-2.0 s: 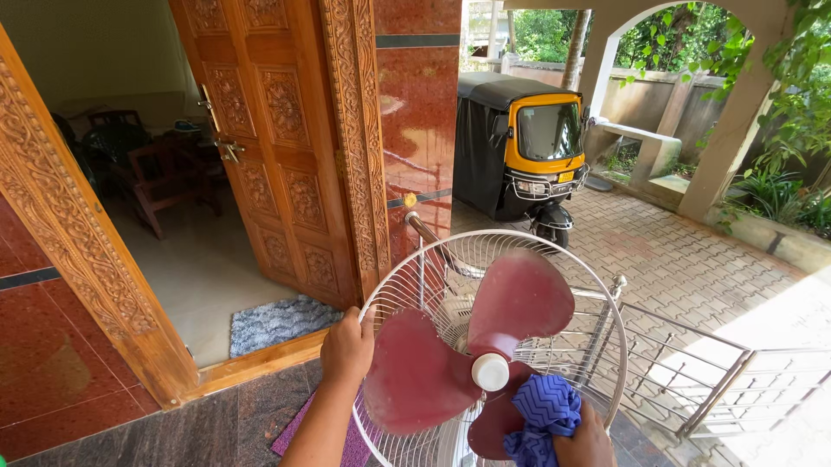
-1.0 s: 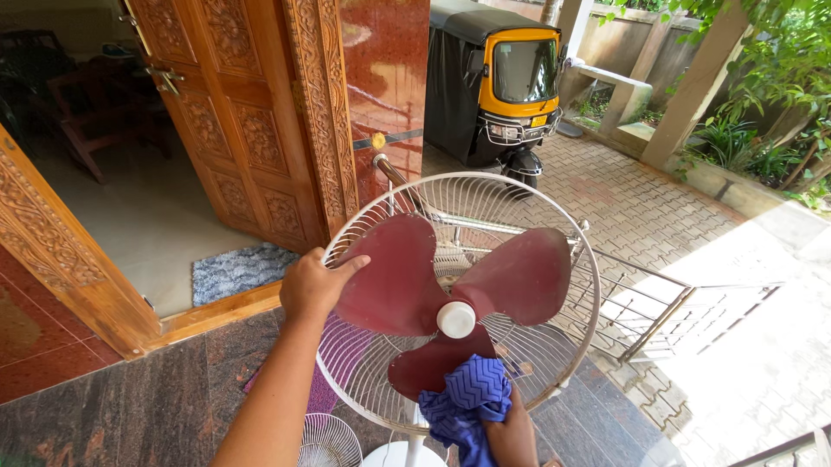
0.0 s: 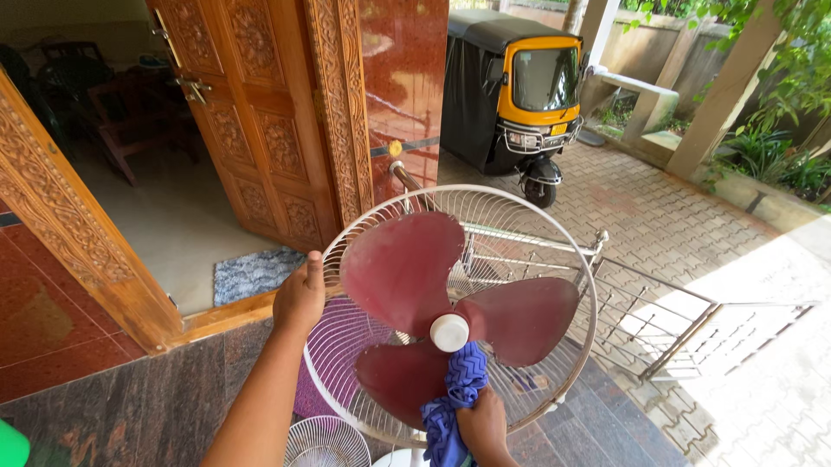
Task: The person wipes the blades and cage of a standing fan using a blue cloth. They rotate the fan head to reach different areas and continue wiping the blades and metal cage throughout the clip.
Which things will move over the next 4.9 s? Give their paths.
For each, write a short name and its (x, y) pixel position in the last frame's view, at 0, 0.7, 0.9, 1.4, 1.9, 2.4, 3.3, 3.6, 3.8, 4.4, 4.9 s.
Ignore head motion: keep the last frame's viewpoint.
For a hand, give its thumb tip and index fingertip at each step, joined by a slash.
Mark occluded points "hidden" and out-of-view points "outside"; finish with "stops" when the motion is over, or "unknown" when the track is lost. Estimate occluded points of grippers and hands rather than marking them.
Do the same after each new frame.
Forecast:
white standing fan with maroon blades: (449, 332) (427, 325) (421, 314) (421, 308) (427, 307) (424, 310) (424, 309) (429, 307) stops
blue patterned cloth: (457, 393) (452, 356) (450, 353) (500, 366) (507, 362) (499, 365) (485, 343) (519, 384) (508, 348) (505, 349) (553, 364)
left hand: (317, 251)/(321, 286) (397, 267)/(409, 161) (390, 257)/(404, 153) (389, 252)/(407, 150) (393, 255)/(404, 156) (388, 255)/(398, 156) (391, 257)/(398, 157) stops
right hand: (466, 400)/(469, 393) (435, 367)/(440, 350) (441, 367)/(452, 347) (467, 378)/(457, 351) (483, 371)/(462, 346) (523, 368)/(510, 340) (490, 363)/(474, 334) (540, 388)/(536, 376) (525, 372)/(516, 331) (515, 378)/(496, 338) (581, 365)/(582, 342)

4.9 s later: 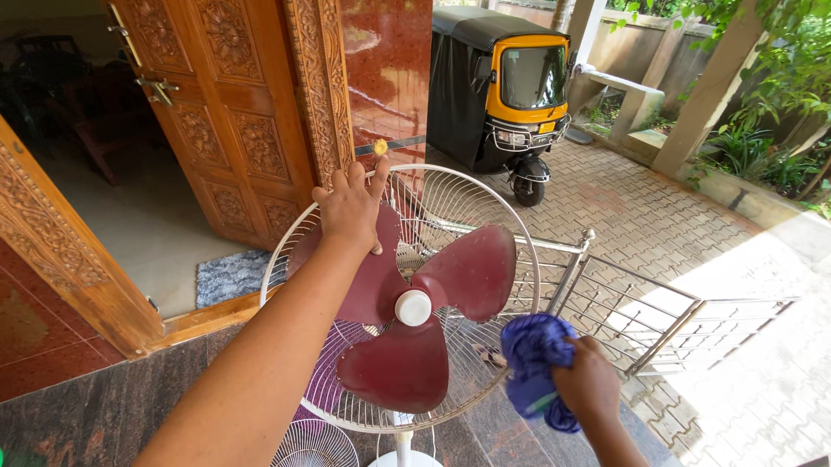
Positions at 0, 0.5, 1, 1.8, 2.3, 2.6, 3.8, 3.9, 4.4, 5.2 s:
blue patterned cloth: (535, 363) (501, 367) (510, 337) (500, 339) (545, 408) (553, 388) (494, 337) (491, 365) (582, 399) (543, 398)
right hand: (562, 364)/(564, 341) (512, 388)/(502, 370) (483, 346)/(486, 311) (486, 344)/(509, 316) (565, 404)/(569, 406) (557, 368)/(566, 367) (480, 355)/(494, 323) (480, 377)/(472, 349) (595, 377)/(595, 361) (573, 370)/(558, 377)

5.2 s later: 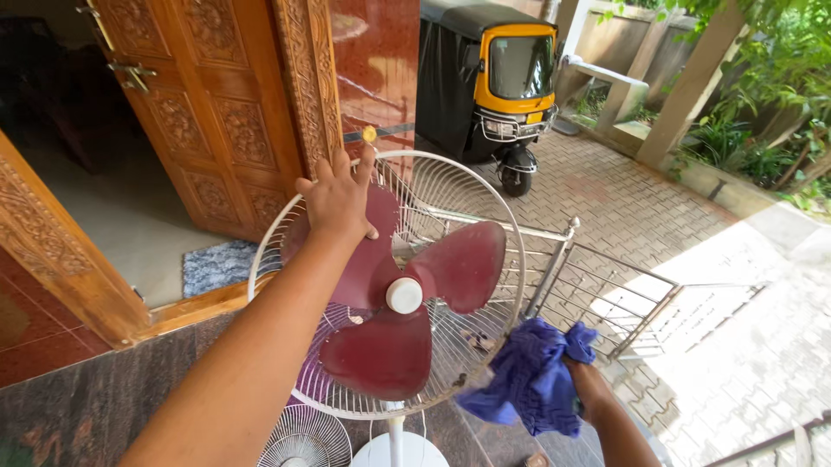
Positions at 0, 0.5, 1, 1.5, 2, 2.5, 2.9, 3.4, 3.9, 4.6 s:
blue patterned cloth: (534, 376) (534, 419) (506, 458) (509, 450) (501, 454) (470, 460) (472, 462) (479, 462) outside (451, 349)
left hand: (378, 237)/(370, 142) (377, 238)/(373, 140) (378, 242)/(374, 143) (379, 240)/(373, 142) (382, 238)/(376, 140) (385, 236)/(381, 140) (387, 238)/(383, 140) (387, 238)/(385, 142) stops
right hand: (563, 349)/(549, 356) (520, 392)/(548, 398) (486, 437)/(472, 363) (494, 429)/(478, 368) (492, 430)/(478, 381) (481, 445)/(459, 380) (484, 442)/(464, 380) (497, 457)/(470, 389) (509, 450)/(497, 394) (450, 353)/(464, 322)

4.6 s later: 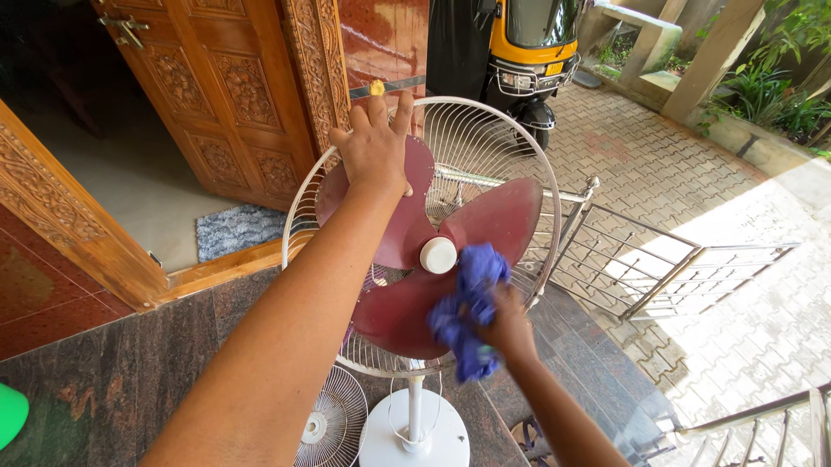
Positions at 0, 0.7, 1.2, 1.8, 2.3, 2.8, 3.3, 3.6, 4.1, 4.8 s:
white standing fan with maroon blades: (438, 254) (433, 247) (429, 245) (428, 243) (427, 244) (423, 237) (421, 236) (417, 234) (414, 236) (422, 242)
blue patterned cloth: (467, 311) (489, 305) (468, 307) (469, 314) (464, 322) (464, 292) (462, 281) (460, 317) (471, 326) (487, 321)
left hand: (405, 199)/(405, 91) (398, 188)/(394, 84) (396, 186)/(391, 85) (382, 139)/(388, 78) (383, 150)/(380, 80) (375, 140)/(375, 80) (373, 138)/(374, 77) (369, 132)/(368, 78) (366, 140)/(368, 79) (370, 143)/(376, 87)
right hand: (466, 315)/(481, 284) (507, 308)/(496, 267) (472, 304)/(468, 289) (478, 324)/(465, 289) (478, 313)/(467, 288) (473, 300)/(464, 278) (462, 294)/(457, 278) (471, 318)/(466, 305) (489, 328)/(475, 321) (515, 320)/(495, 299)

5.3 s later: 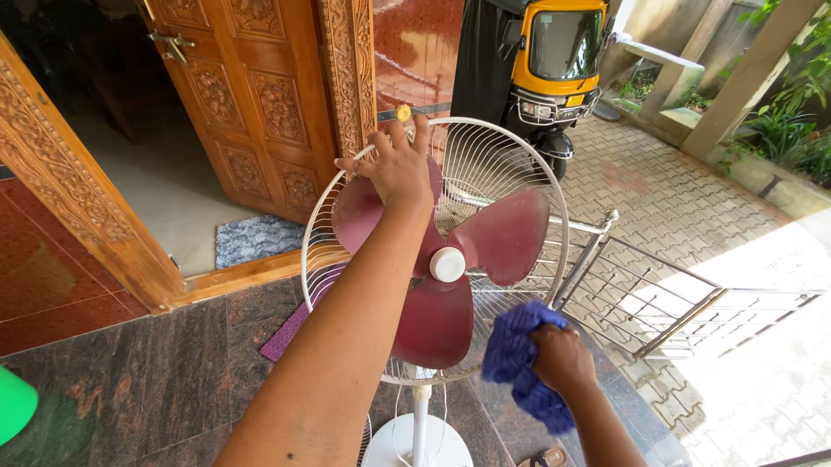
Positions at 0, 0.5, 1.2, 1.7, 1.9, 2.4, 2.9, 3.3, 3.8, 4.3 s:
blue patterned cloth: (522, 358) (523, 379) (523, 342) (484, 342) (501, 338) (497, 345) (432, 331) (464, 342) (499, 377) (452, 380)
left hand: (406, 172)/(414, 115) (397, 174)/(407, 113) (393, 172)/(404, 115) (399, 173)/(407, 113) (396, 169)/(404, 112) (394, 171)/(401, 114) (392, 169)/(401, 117) (389, 171)/(398, 119) (390, 173)/(401, 120) (392, 187)/(408, 121)
right hand: (542, 356)/(529, 343) (537, 365)/(531, 354) (550, 342)/(534, 316) (489, 358)/(485, 354) (509, 324)/(507, 315) (501, 360)/(507, 344) (432, 364)/(422, 335) (472, 361)/(465, 330) (503, 382)/(498, 367) (436, 397)/(431, 373)

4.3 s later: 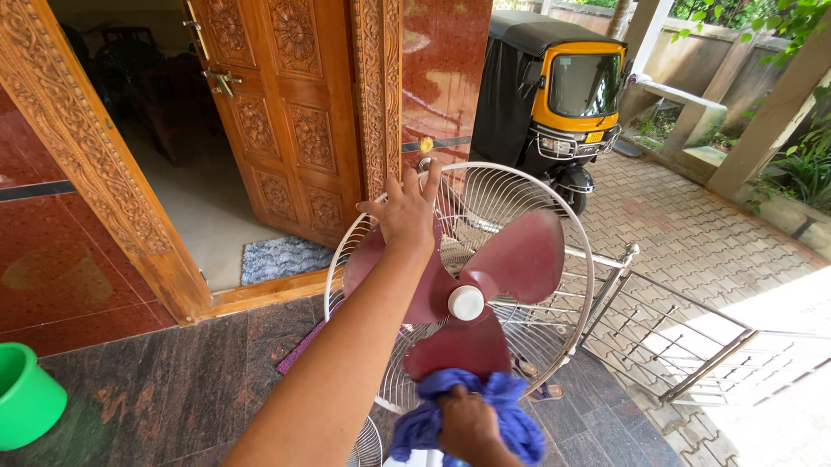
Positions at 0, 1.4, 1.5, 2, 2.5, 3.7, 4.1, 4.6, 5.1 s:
white standing fan with maroon blades: (466, 302) (468, 334) (473, 336) (473, 333) (480, 333) (473, 304) (478, 303) stops
blue patterned cloth: (464, 413) (538, 303) (544, 279) (558, 288) (508, 253) (481, 230) (479, 225) (486, 218) (481, 223)
left hand: (414, 218)/(432, 158) (430, 268)/(443, 182) (431, 267)/(447, 184) (457, 261)/(440, 185) (436, 228)/(451, 179) (428, 215)/(438, 162) (434, 216)/(446, 161) (441, 211)/(453, 157) (433, 218)/(443, 160)
right hand: (447, 429)/(442, 404) (537, 324)/(554, 290) (528, 297)/(554, 258) (581, 278)/(610, 254) (494, 256)/(504, 221) (500, 242)/(501, 198) (493, 230)/(488, 201) (502, 222)/(499, 184) (492, 225)/(480, 194)

